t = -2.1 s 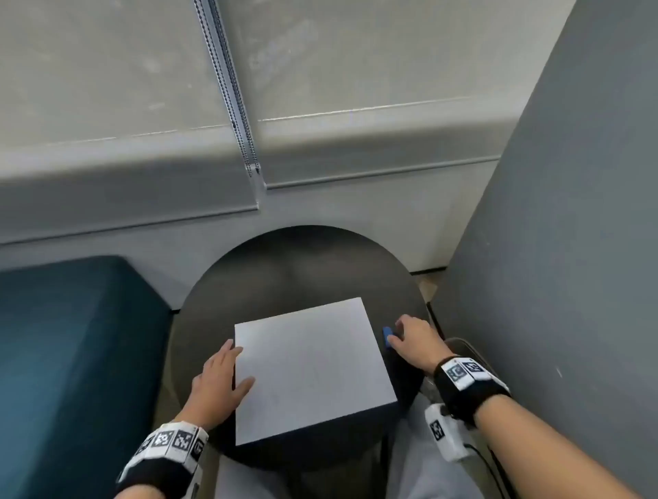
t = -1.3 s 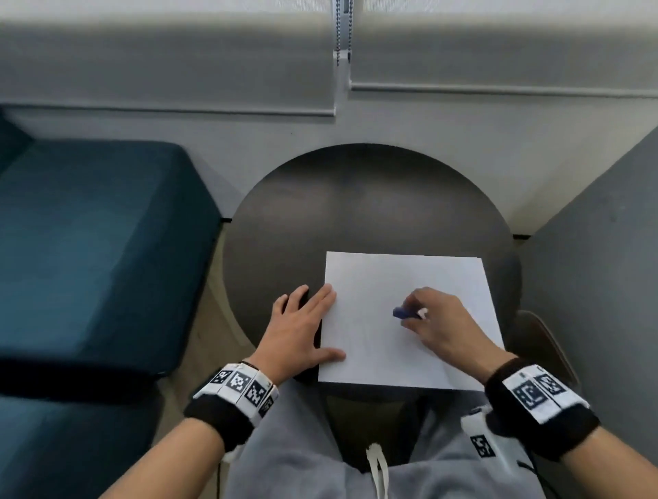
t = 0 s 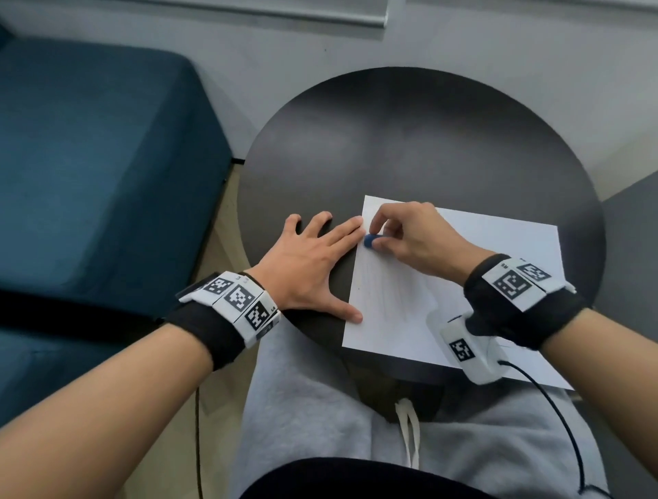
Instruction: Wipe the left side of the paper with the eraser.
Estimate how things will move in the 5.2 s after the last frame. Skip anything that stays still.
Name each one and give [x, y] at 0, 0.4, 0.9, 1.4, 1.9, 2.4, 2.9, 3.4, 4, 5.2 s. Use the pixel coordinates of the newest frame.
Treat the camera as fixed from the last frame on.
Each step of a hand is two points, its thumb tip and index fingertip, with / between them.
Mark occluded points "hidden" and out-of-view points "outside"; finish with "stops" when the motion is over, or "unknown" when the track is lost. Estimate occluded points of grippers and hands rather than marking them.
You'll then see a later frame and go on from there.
small blue eraser: [370, 241] [368, 244] [364, 267] [364, 250] [363, 303] [365, 279] [366, 262] [366, 264] [364, 275] [374, 266]
left hand: [363, 316]/[362, 225] [362, 318]/[363, 224] [360, 323]/[365, 225] [360, 322]/[367, 222] [359, 323]/[364, 225] [360, 323]/[365, 225] [360, 322]/[365, 223] [360, 322]/[365, 223] [360, 323]/[365, 225] [368, 325]/[381, 230]
right hand: [371, 240]/[374, 236] [371, 244]/[370, 241] [368, 263]/[365, 258] [371, 251]/[365, 247] [366, 302]/[360, 298] [370, 279]/[364, 275] [372, 263]/[366, 259] [370, 262]/[365, 258] [368, 273]/[364, 269] [378, 266]/[375, 262]

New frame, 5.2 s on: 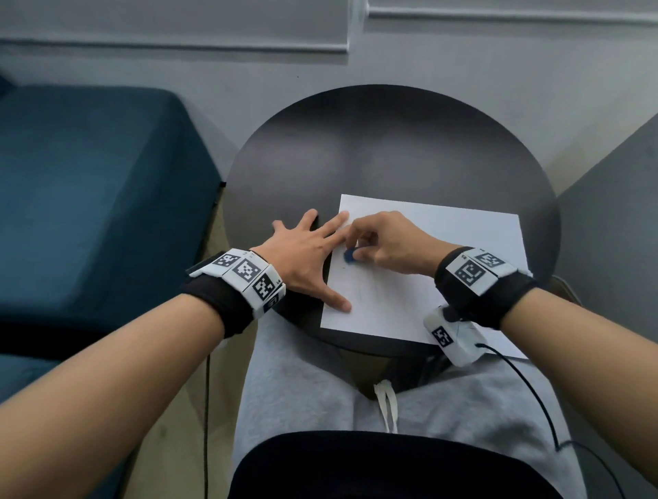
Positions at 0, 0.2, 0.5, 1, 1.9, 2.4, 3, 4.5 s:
small blue eraser: [351, 255] [349, 256] [344, 237] [343, 260] [357, 264] [357, 279] [344, 227] [362, 275]
left hand: [350, 310]/[356, 225] [351, 306]/[351, 219] [353, 307]/[352, 212] [354, 304]/[349, 214] [355, 304]/[347, 215] [354, 304]/[346, 214] [355, 305]/[345, 206] [353, 306]/[350, 218]
right hand: [355, 256]/[352, 252] [354, 257]/[352, 253] [349, 235]/[348, 230] [346, 258]/[345, 256] [361, 263]/[355, 261] [359, 278]/[355, 274] [347, 227]/[347, 223] [365, 274]/[361, 269]

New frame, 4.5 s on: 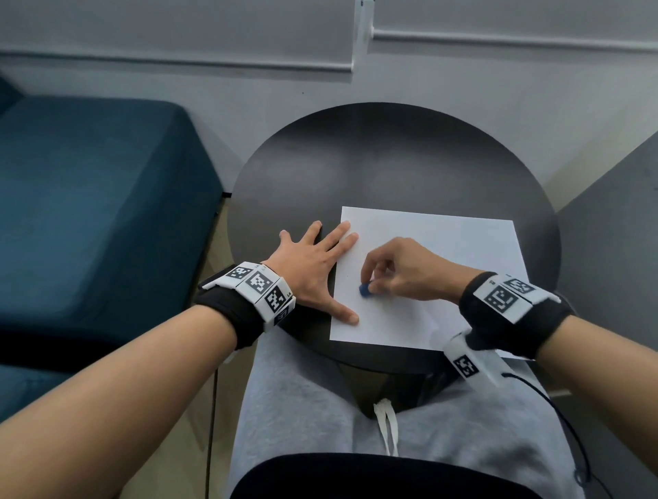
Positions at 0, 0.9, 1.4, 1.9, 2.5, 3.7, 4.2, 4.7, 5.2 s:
small blue eraser: [365, 290] [356, 248] [349, 274] [344, 250] [352, 274] [367, 251] [374, 276] [373, 256] [382, 292]
left hand: [356, 320]/[353, 232] [356, 321]/[355, 232] [356, 320]/[352, 230] [357, 321]/[349, 222] [363, 318]/[353, 221] [367, 322]/[365, 228] [366, 321]/[365, 230] [365, 321]/[368, 232] [366, 322]/[370, 233]
right hand: [368, 288]/[364, 284] [359, 247]/[358, 244] [353, 270]/[351, 267] [348, 248]/[348, 246] [355, 270]/[353, 266] [370, 250]/[365, 248] [378, 272]/[371, 271] [375, 255]/[373, 253] [387, 288]/[376, 288]

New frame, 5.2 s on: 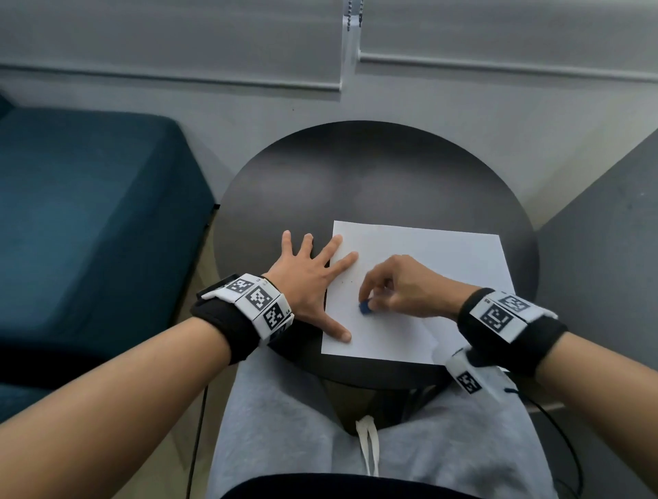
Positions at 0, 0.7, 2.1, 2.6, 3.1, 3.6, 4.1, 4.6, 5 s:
small blue eraser: [365, 307] [373, 316] [351, 277] [349, 292] [365, 264] [368, 277] [365, 273] [368, 295] [375, 319]
right hand: [370, 303]/[359, 303] [378, 313]/[370, 311] [353, 274]/[350, 272] [353, 291]/[349, 289] [366, 263]/[366, 260] [372, 275]/[370, 273] [370, 271]/[366, 269] [372, 293]/[368, 291] [380, 318]/[374, 317]

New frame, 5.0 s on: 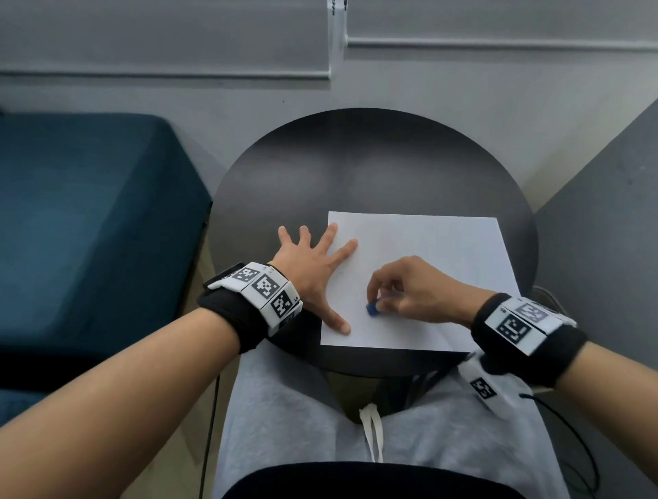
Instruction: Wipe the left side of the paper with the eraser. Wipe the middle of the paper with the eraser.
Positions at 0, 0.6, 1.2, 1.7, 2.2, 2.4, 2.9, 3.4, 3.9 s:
small blue eraser: [372, 308] [365, 247] [358, 287] [345, 264] [342, 263] [353, 281] [422, 299] [427, 302] [426, 302]
left hand: [347, 330]/[355, 236] [346, 329]/[355, 235] [346, 330]/[354, 235] [347, 330]/[348, 233] [347, 330]/[339, 230] [347, 328]/[338, 229] [347, 333]/[340, 233] [398, 404]/[409, 316] [383, 333]/[364, 267]
right hand: [377, 306]/[371, 305] [364, 247]/[367, 245] [362, 285]/[357, 282] [348, 264]/[346, 260] [346, 264]/[344, 260] [358, 279]/[352, 276] [419, 305]/[419, 299] [421, 307]/[424, 305] [419, 308]/[424, 307]

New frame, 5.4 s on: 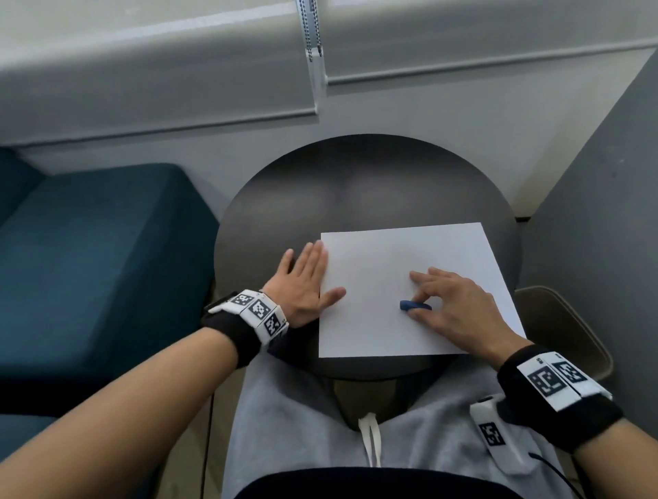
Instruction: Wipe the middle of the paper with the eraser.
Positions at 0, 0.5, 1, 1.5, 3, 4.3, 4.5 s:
small blue eraser: [412, 306] [412, 306] [393, 280] [374, 269] [368, 267] [378, 297] [379, 290]
left hand: [342, 291]/[324, 251] [351, 289]/[334, 244] [371, 328]/[351, 248] [371, 329]/[353, 249] [371, 337]/[354, 250] [370, 339]/[363, 252] [371, 340]/[364, 252]
right hand: [407, 310]/[411, 310] [407, 311]/[410, 308] [394, 280]/[392, 275] [369, 273]/[371, 275] [364, 269]/[368, 271] [374, 299]/[377, 299] [376, 293]/[379, 294]

